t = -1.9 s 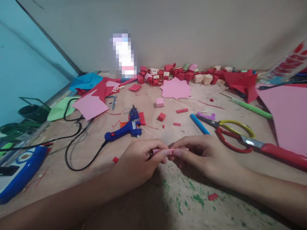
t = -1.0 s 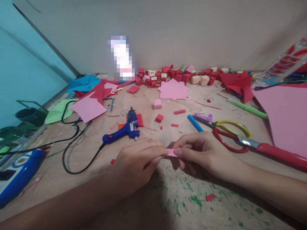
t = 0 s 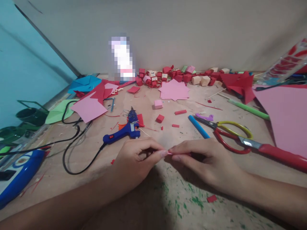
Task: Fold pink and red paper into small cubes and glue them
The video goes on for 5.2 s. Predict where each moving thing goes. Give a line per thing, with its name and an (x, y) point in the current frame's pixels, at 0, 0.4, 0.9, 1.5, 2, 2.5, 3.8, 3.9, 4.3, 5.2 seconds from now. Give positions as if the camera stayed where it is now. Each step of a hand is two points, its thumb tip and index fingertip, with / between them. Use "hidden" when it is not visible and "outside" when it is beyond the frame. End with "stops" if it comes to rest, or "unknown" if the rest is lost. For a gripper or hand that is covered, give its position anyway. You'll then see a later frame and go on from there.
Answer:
folded pink paper strip: (171, 153) (171, 150) (170, 153) (169, 160) (171, 154) (171, 153) (171, 154) (171, 153) (176, 170) (175, 161)
left hand: (165, 151)/(166, 156) (163, 148)/(165, 154) (163, 150)/(169, 154) (167, 157)/(167, 167) (161, 150)/(173, 154) (168, 156)/(167, 166) (169, 156)/(172, 165) (170, 158)/(171, 166) (172, 156)/(173, 166) (171, 156)/(170, 158)
right hand: (171, 156)/(167, 159) (171, 154)/(167, 156) (172, 149)/(167, 155) (170, 154)/(169, 165) (169, 153)/(171, 164) (171, 152)/(174, 165) (171, 150)/(177, 170) (171, 149)/(176, 169) (169, 163)/(172, 172) (166, 159)/(172, 168)

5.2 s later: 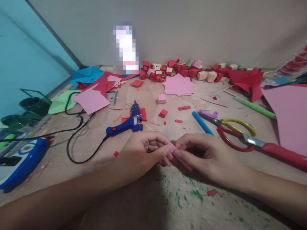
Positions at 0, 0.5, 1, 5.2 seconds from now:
folded pink paper strip: (178, 155) (177, 146) (173, 144) (179, 145)
left hand: (174, 150)/(173, 152) (174, 146)/(172, 146) (169, 145)/(171, 144) unknown
right hand: (170, 152)/(175, 162) (174, 148)/(171, 153) (172, 143)/(172, 154) (178, 147)/(184, 158)

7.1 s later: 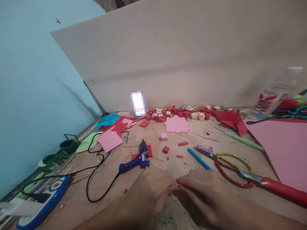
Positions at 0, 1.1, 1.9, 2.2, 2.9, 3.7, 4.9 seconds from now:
left hand: (178, 185)/(173, 194) (176, 185)/(179, 193) (177, 184)/(177, 189) (176, 183)/(180, 190) (180, 191)/(184, 193) (178, 188)/(183, 192) (177, 186)/(178, 194)
right hand: (180, 188)/(184, 198) (182, 193)/(186, 205) (183, 189)/(186, 203) (182, 183)/(180, 194) (182, 189)/(181, 197) (182, 188)/(184, 198) (182, 195)/(182, 205)

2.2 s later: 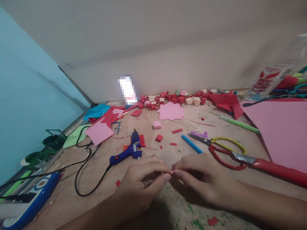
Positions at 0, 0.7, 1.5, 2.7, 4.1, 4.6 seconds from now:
left hand: (168, 173)/(173, 179) (173, 180)/(177, 182) (171, 177)/(176, 181) (169, 176)/(171, 183) (167, 172)/(166, 176) (166, 176)/(172, 178)
right hand: (174, 172)/(173, 183) (175, 178)/(174, 185) (175, 177)/(177, 187) (175, 184)/(176, 193) (174, 178)/(169, 185) (175, 181)/(170, 186)

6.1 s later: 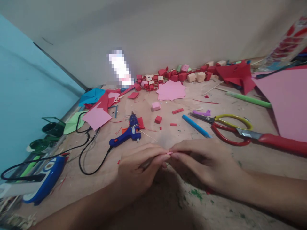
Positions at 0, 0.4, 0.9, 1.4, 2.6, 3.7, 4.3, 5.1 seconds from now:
folded pink paper strip: (170, 154) (171, 155) (170, 155) (171, 155) (171, 154) (173, 162) (172, 161) (170, 158)
left hand: (165, 154)/(172, 157) (170, 156)/(173, 158) (170, 156)/(171, 157) (172, 160)/(173, 159) (170, 158)/(173, 157) (175, 164)/(177, 164) (174, 163)/(174, 161) (170, 158)/(169, 161)
right hand: (173, 154)/(168, 159) (173, 154)/(169, 161) (174, 156)/(170, 161) (174, 154)/(171, 160) (178, 153)/(173, 160) (175, 159)/(172, 165) (181, 164)/(169, 167) (175, 160)/(169, 165)

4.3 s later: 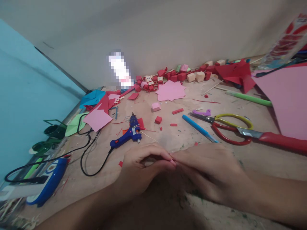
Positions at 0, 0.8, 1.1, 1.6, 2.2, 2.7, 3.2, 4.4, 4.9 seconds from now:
folded pink paper strip: (173, 161) (171, 158) (171, 158) (169, 155) (171, 155) (170, 153) (172, 155) stops
left hand: (174, 163)/(174, 162) (171, 159)/(170, 162) (170, 157)/(169, 157) (168, 154)/(168, 155) (166, 155)/(172, 158) (169, 155)/(172, 157) (169, 156)/(173, 158) (170, 156)/(173, 160) (172, 156)/(175, 159)
right hand: (181, 164)/(169, 168) (175, 160)/(170, 166) (173, 160)/(173, 165) (175, 161)/(167, 163) (175, 161)/(171, 163) (174, 160)/(168, 163) (174, 156)/(172, 160) (175, 158)/(170, 162) (177, 160)/(173, 163)

